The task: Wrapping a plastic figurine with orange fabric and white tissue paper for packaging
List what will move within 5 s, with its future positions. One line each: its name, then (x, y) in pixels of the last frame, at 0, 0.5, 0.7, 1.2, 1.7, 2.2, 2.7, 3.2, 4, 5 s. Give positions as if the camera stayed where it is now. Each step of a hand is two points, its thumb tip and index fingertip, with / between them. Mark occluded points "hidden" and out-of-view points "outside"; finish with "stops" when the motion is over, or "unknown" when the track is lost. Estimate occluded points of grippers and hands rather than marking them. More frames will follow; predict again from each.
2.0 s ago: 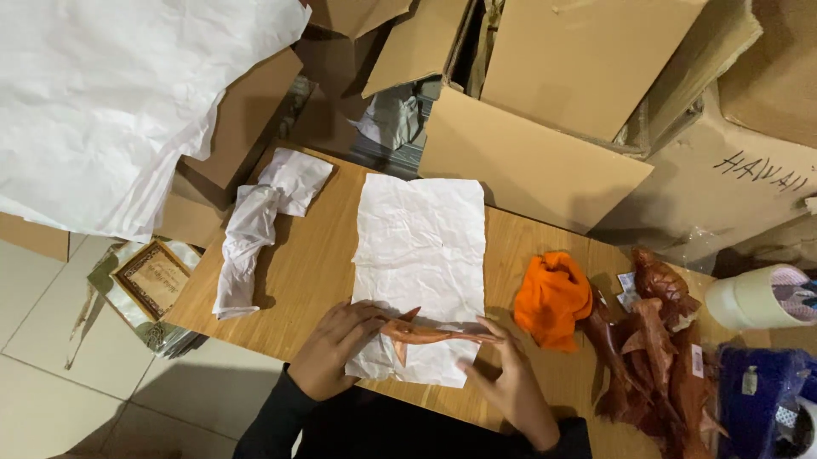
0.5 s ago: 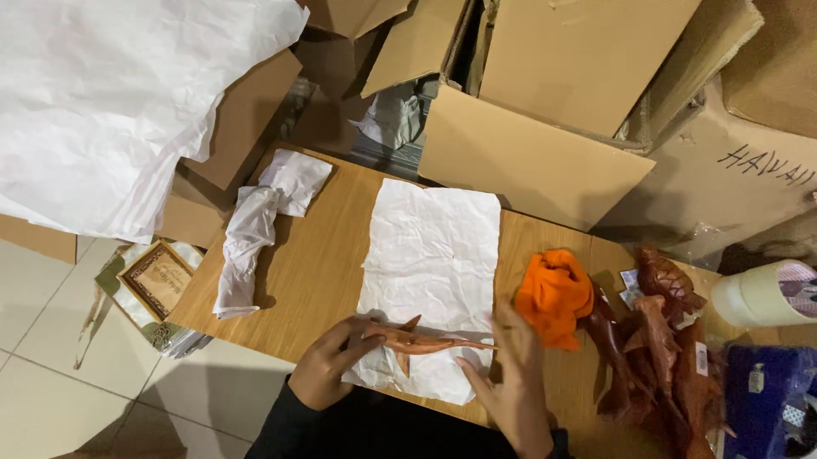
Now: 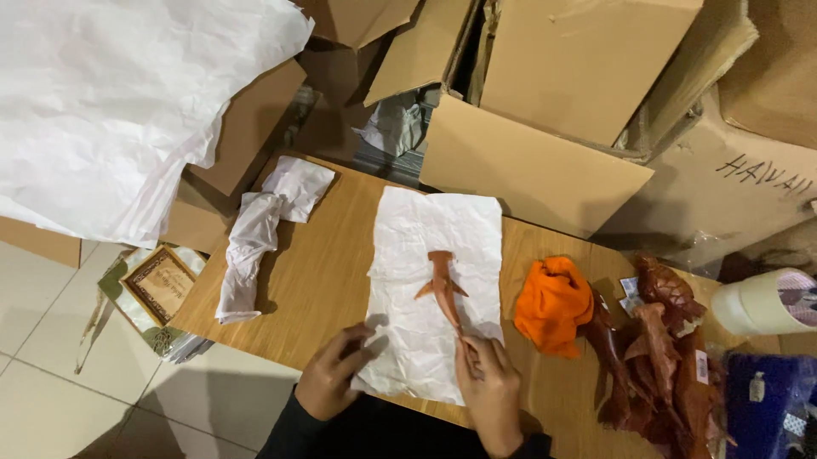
brown hammerhead shark figurine: (444, 291) (420, 301) (425, 313) (430, 319) (430, 319) (452, 355) (461, 360) (456, 354) (444, 351) (455, 375)
white tissue paper sheet: (434, 296) (430, 314) (435, 318) (441, 312) (443, 317) (461, 337) (468, 340) (466, 336) (459, 332) (459, 346)
left hand: (355, 366)/(383, 342) (428, 421)/(428, 410) (436, 452)/(462, 437) (369, 359)/(390, 337) (380, 355)/(396, 337) (410, 388)/(410, 378) (435, 369)/(443, 354) (425, 351)/(432, 345) (431, 411)/(438, 396) (414, 388)/(444, 350)
right hand: (456, 344)/(463, 339) (452, 347)/(454, 343) (469, 363)/(484, 343) (444, 429)/(449, 404) (446, 415)/(448, 387) (519, 399)/(518, 416) (459, 394)/(471, 376) (452, 387)/(469, 365) (451, 369)/(457, 343) (460, 423)/(472, 402)

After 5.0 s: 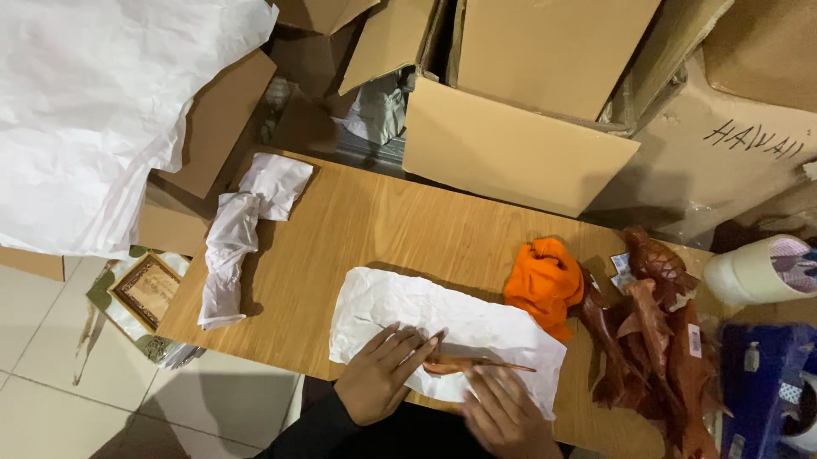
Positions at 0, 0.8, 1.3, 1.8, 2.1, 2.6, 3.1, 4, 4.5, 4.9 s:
left hand: (406, 380)/(432, 341) (408, 372)/(436, 340) (415, 368)/(440, 341) (416, 362)/(443, 338) (416, 363)/(443, 337) (389, 385)/(388, 370) (407, 353)/(408, 354) (409, 388)/(405, 346) (430, 369)/(413, 344) (434, 375)/(422, 335)
right hand: (455, 412)/(465, 391) (490, 389)/(489, 380) (489, 356)/(487, 350) (457, 386)/(472, 350) (466, 376)/(467, 351) (465, 372)/(467, 356) (466, 373)/(465, 356) (469, 367)/(474, 360) (459, 375)/(470, 356) (436, 381)/(471, 353)

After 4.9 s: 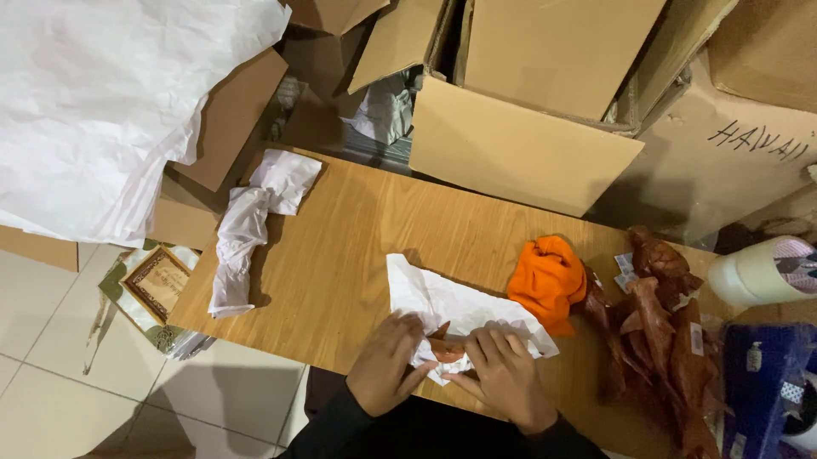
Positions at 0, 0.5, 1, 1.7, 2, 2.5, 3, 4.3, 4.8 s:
white tissue paper sheet: (462, 320) (461, 323) (451, 326) (453, 346) (453, 347) (449, 342) (452, 337) (465, 331) (465, 331)
left hand: (438, 365)/(427, 326) (409, 371)/(424, 334) (407, 336)/(367, 281) (404, 372)/(426, 366) (409, 391)/(422, 377) (417, 378)/(422, 374) (414, 381)/(435, 369) (417, 368)/(438, 347) (420, 382)/(439, 354)
right hand: (440, 373)/(475, 346) (443, 380)/(469, 344) (440, 386)/(464, 345) (438, 382)/(467, 355) (438, 382)/(464, 351) (438, 378)/(442, 338) (441, 367)/(439, 351) (438, 389)/(446, 374) (438, 381)/(432, 377)

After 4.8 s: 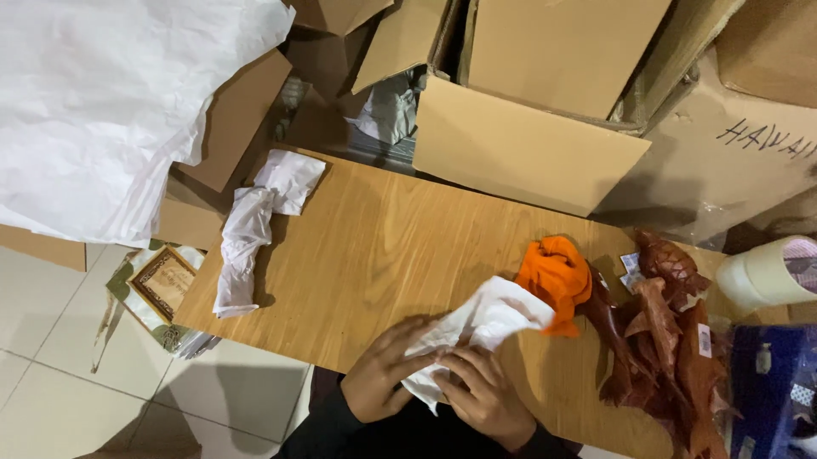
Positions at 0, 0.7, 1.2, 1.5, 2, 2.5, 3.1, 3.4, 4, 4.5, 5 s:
brown hammerhead shark figurine: (459, 354) (460, 361) (461, 363) (463, 363) (469, 362) (472, 360) (477, 354) (475, 355) (469, 358) hidden hidden
white tissue paper sheet: (470, 331) (465, 349) (466, 352) (457, 357) (465, 355) (465, 358) (464, 364) (458, 362) (458, 367) (464, 364) (463, 356)
left hand: (424, 382)/(443, 355) (418, 373)/(443, 355) (405, 379)/(442, 368) (413, 392)/(449, 355) (411, 389)/(450, 356) (443, 411)/(452, 369) (449, 395)/(467, 363) (442, 393)/(464, 349) (429, 388)/(465, 345) (423, 377)/(471, 352) (438, 396)/(469, 352)
right hand: (443, 382)/(436, 377) (499, 327)/(500, 302) (500, 334)/(487, 330) (510, 357)/(487, 344) (523, 351)/(509, 347) (519, 348)/(509, 343) (484, 358)/(484, 312) (473, 338)/(466, 314) (466, 380)/(464, 344) (481, 374)/(474, 363) (473, 358)/(470, 357)

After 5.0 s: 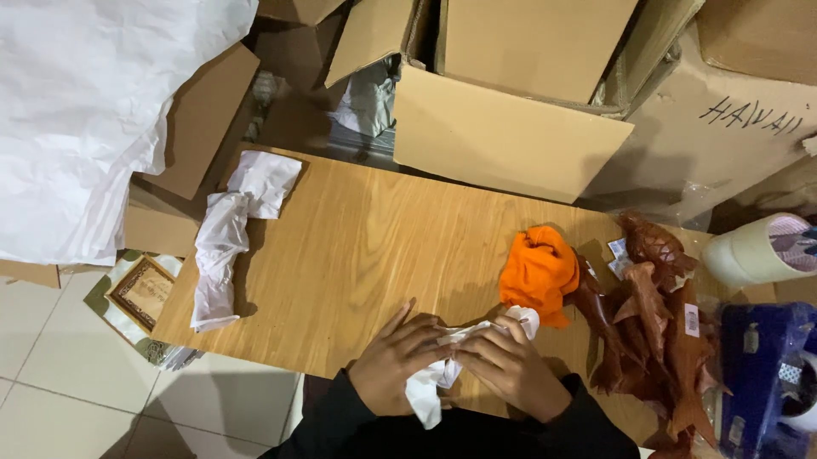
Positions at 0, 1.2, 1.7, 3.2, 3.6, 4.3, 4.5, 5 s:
white tissue paper sheet: (451, 354) (458, 346) (455, 349) (466, 343) (465, 342) (464, 357) (467, 351) (470, 349)
left hand: (428, 396)/(457, 349) (449, 375)/(455, 346) (425, 370)/(461, 342) (440, 373)/(461, 335) (422, 372)/(461, 342) (423, 385)/(469, 357) (414, 389)/(462, 359) (414, 388)/(460, 359)
right hand: (461, 356)/(458, 355) (467, 355)/(461, 341) (466, 352)/(460, 328) (503, 351)/(498, 335) (496, 329)/(491, 319) (482, 325)/(507, 329) (506, 327)/(517, 318) (525, 328)/(526, 330)

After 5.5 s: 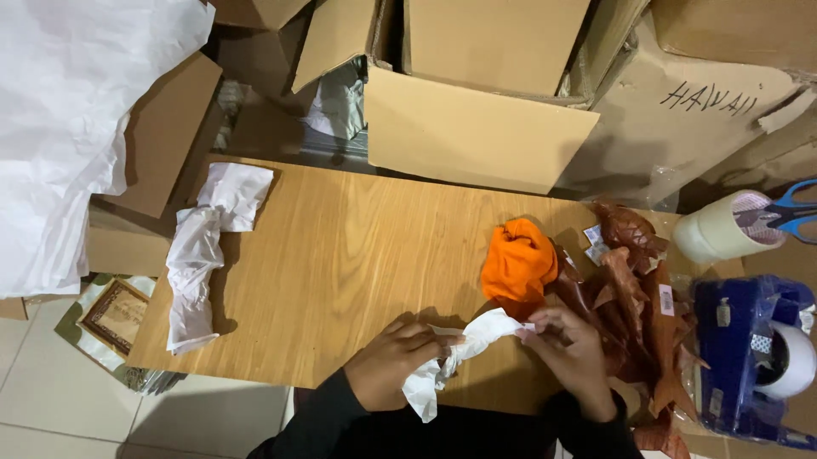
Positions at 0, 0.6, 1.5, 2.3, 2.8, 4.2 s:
left hand: (408, 395)/(453, 354) (413, 397)/(459, 348) (412, 391)/(445, 363) (430, 376)/(443, 364) (423, 383)/(443, 365) (409, 383)/(453, 359)
right hand: (520, 333)/(529, 324) (517, 329)/(528, 307) (503, 334)/(507, 324) (516, 338)/(516, 334) (513, 328)/(516, 323) (507, 342)/(500, 332)

